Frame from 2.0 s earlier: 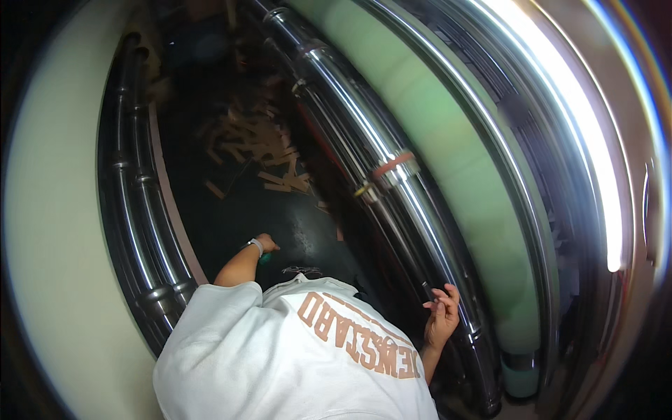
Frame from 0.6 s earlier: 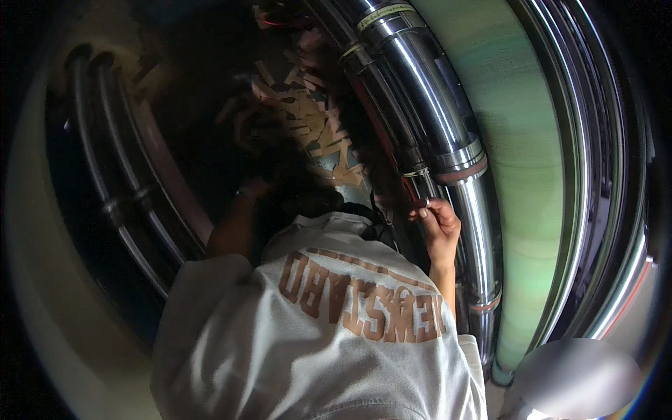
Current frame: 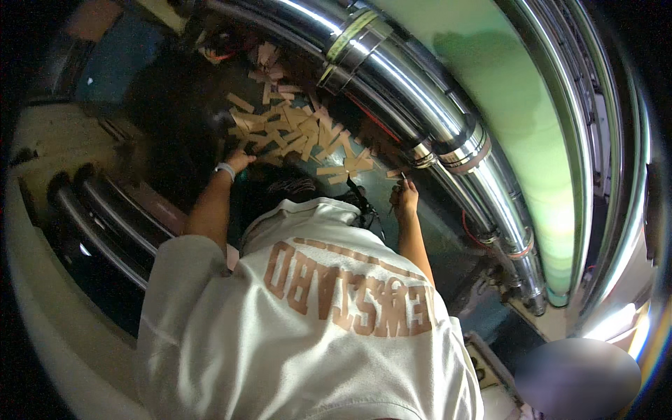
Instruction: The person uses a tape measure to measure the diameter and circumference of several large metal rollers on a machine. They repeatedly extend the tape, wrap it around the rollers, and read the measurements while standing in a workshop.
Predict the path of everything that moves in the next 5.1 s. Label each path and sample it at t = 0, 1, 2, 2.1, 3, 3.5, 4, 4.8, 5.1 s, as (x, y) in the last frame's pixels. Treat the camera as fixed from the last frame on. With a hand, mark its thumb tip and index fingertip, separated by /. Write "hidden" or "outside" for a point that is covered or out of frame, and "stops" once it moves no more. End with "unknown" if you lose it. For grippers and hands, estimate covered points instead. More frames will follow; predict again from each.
metal hex key: (399, 192) (388, 162) (397, 162) (396, 162) (381, 149) (396, 158) (415, 164) (416, 171) (406, 157)
small steel shaft collar: (422, 155) (422, 155) (422, 155) (422, 155) (422, 155) (418, 159) (431, 166) stops
left hand: (256, 159)/(245, 154) (246, 143)/(237, 137) (238, 147)/(230, 144) (237, 147)/(229, 144) (238, 149)/(231, 147) (223, 152)/(216, 152) (226, 154)/(220, 153) (241, 139)/(234, 136) (229, 147)/(222, 144)
right hand: (405, 179)/(401, 181) (392, 160)/(392, 161) (400, 158)/(394, 156) (400, 159)/(394, 156) (390, 151)/(389, 150) (397, 153)/(396, 153) (418, 161)/(417, 166) (415, 168)/(408, 164) (425, 161)/(418, 156)

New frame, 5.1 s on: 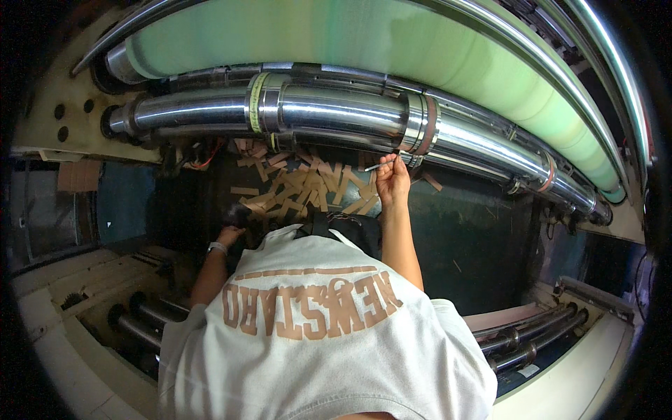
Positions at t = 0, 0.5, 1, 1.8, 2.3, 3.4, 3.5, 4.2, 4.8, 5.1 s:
green tape measure: hidden hidden hidden hidden hidden (378, 215) (382, 217) (346, 179) (350, 165) (358, 165)
metal hex key: (383, 164) (395, 166) (401, 155) (370, 153) (390, 160) hidden hidden (503, 217) (452, 201) (423, 193)
left hand: (244, 232)/(239, 232) (246, 228)/(239, 229) (246, 229)/(241, 231) (252, 226)/(247, 229) (266, 210)/(263, 211) (406, 193)/(395, 158) (411, 200)/(399, 159) (369, 169)/(364, 169) (373, 151)/(371, 145) (375, 152)/(372, 148)
right hand: (402, 157)/(393, 156) (401, 155)/(396, 156) (401, 150)/(399, 152) (397, 151)/(396, 149) (413, 141)/(406, 146) (395, 195)/(393, 192) (398, 198)/(394, 193) (517, 195)/(516, 199) (516, 187)/(514, 191) (449, 182)/(442, 188)

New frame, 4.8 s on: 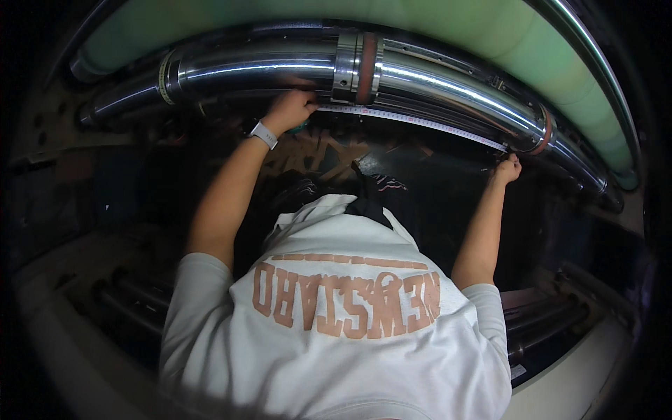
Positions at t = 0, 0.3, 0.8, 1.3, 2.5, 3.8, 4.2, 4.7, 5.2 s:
green tape measure: (298, 126) (300, 124) (293, 124) (290, 115) stops
metal hex key: (427, 164) (390, 154) (329, 142) (331, 140) (335, 141) (372, 166) (379, 161) (376, 161) (377, 156)
right hand: (511, 151)/(508, 156) (425, 141)/(416, 149) (353, 115)/(346, 115) (354, 118)/(351, 119) (357, 117)/(352, 117) (370, 130)/(360, 137) (379, 157)/(376, 164) (377, 159)/(375, 165) (378, 156)/(374, 157)

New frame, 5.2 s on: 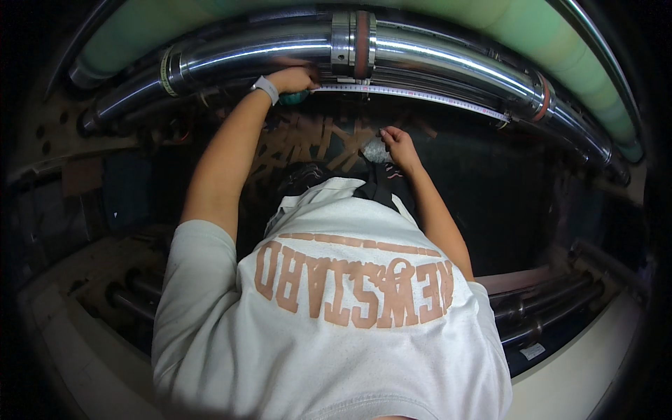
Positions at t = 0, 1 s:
green tape measure: (294, 96) (282, 157)
metal hex key: (381, 134) (358, 87)
left hand: (315, 86)/(316, 84) (300, 150)/(288, 149)
right hand: (382, 135)/(378, 136) (362, 102)/(374, 89)

